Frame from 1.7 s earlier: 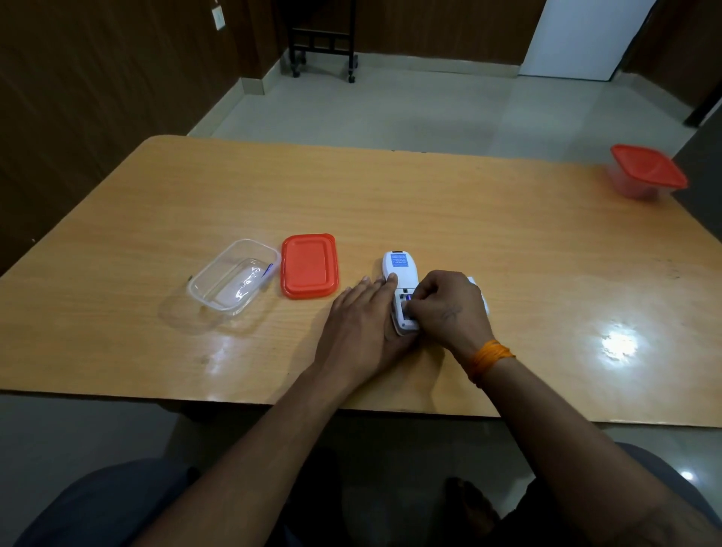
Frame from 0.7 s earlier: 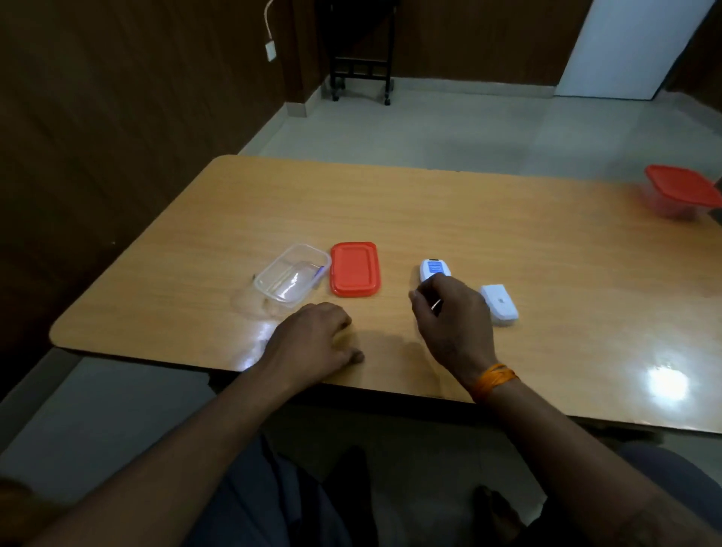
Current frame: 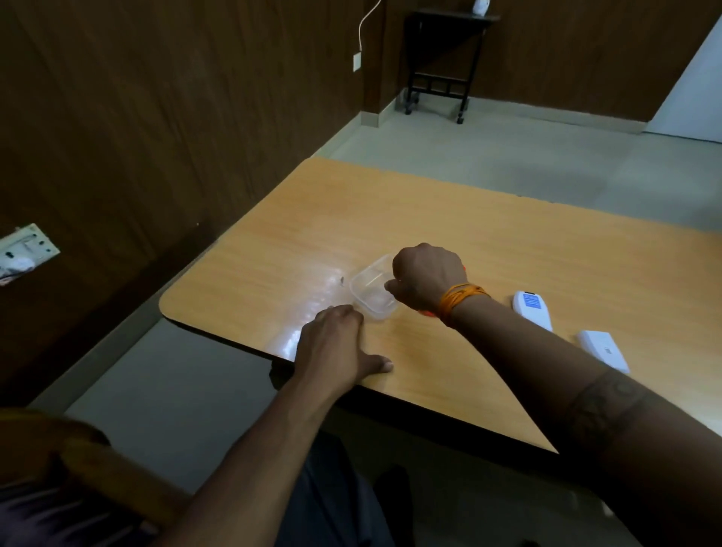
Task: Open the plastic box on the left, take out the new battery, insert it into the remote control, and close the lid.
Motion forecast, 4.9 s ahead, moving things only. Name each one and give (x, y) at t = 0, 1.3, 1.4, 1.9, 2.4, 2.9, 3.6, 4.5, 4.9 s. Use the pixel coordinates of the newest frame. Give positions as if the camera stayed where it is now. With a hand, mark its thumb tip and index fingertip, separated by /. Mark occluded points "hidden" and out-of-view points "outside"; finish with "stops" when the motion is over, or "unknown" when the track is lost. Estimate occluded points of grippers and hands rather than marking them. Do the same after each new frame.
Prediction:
blue battery: hidden (394, 280) (396, 282) (516, 330) (548, 336) (537, 348) (538, 346) hidden hidden
white battery cover: (604, 352) (604, 352) (604, 352) (604, 352) (604, 352) (604, 352) (585, 344) (534, 351) (525, 346)
left hand: (394, 358)/(362, 320) (390, 347)/(361, 318) (390, 346)/(365, 324) (456, 382)/(433, 364) (541, 373)/(513, 324) (551, 368)/(525, 313) (555, 372)/(527, 311) (509, 343)/(526, 309) (492, 336)/(523, 313)
right hand: (390, 278)/(407, 281) (395, 273)/(388, 275) (398, 274)/(393, 270) (518, 326)/(523, 317) (556, 326)/(561, 327) (539, 332)/(542, 333) (581, 336)/(590, 328) (531, 350)/(547, 350) (530, 350)/(543, 353)

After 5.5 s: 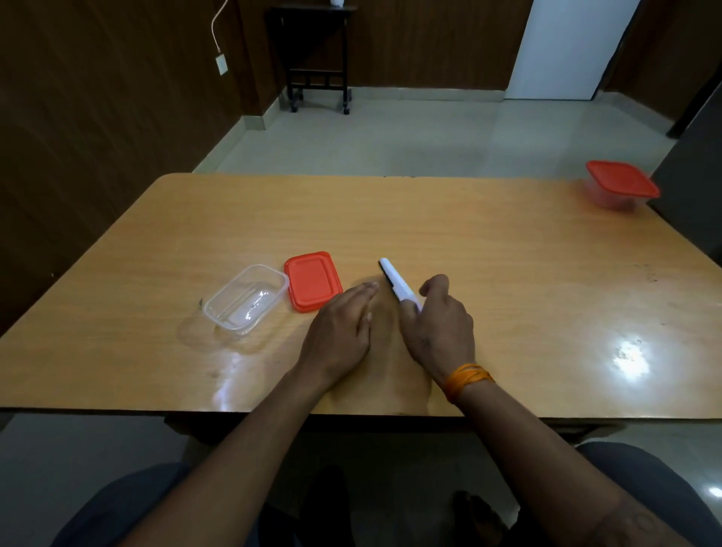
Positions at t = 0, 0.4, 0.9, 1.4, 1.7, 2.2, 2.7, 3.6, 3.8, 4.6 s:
white remote control: (403, 290) (422, 290) stops
red plastic lid: (312, 281) (312, 281) (312, 281) (312, 281) (312, 278) (322, 260) (247, 275) (250, 297) (247, 287) (246, 290)
left hand: (365, 314)/(374, 287) (372, 329)/(378, 312) (374, 336)/(377, 306) (325, 332)/(308, 293) (330, 315)/(302, 285) (281, 263)/(289, 266) (220, 269)/(216, 266) (223, 292)/(225, 296) (222, 295)/(217, 301) (213, 256)/(237, 296)
right hand: (411, 296)/(426, 295) (415, 311)/(444, 295) (413, 300)/(448, 302) (336, 290)/(358, 279) (322, 278)/(344, 293) (339, 279)/(344, 271) (287, 269)/(293, 260) (272, 294)/(278, 304) (272, 270)/(280, 286) (251, 235)/(269, 281)

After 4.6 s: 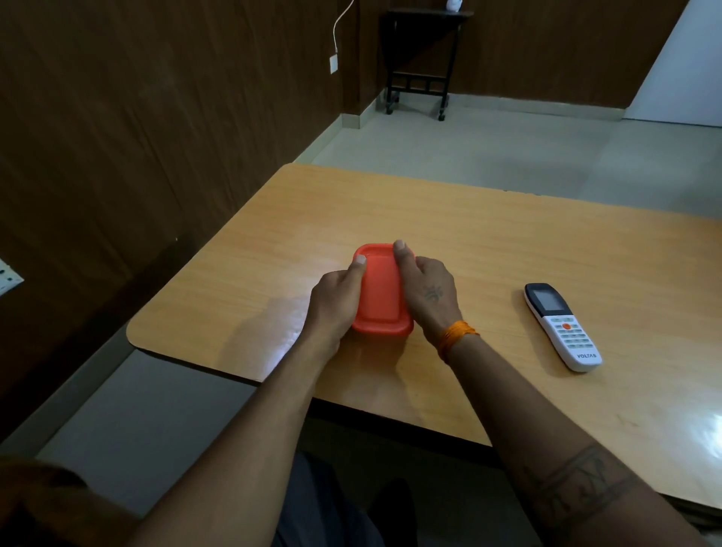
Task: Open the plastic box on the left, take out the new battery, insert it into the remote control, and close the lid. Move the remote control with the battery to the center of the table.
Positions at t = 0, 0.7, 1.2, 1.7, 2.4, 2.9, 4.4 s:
white remote control: (563, 327) (563, 327) (563, 327) (563, 327) (563, 327) (563, 327) (517, 272)
clear plastic box: (381, 300) (350, 296) (219, 304) (179, 312) (167, 312) stops
red plastic lid: (381, 289) (349, 287) (217, 294) (176, 301) (164, 299) stops
left hand: (358, 250)/(365, 292) (320, 234)/(328, 272) (191, 284)/(189, 287) (132, 298)/(134, 292) (237, 253)/(240, 240) (524, 314)/(524, 310) (502, 289)/(499, 269)
right hand: (399, 235)/(405, 284) (374, 254)/(378, 269) (233, 281)/(237, 289) (186, 290)/(183, 309) (309, 279)/(305, 280) (582, 315)/(572, 318) (526, 286)/(519, 287)

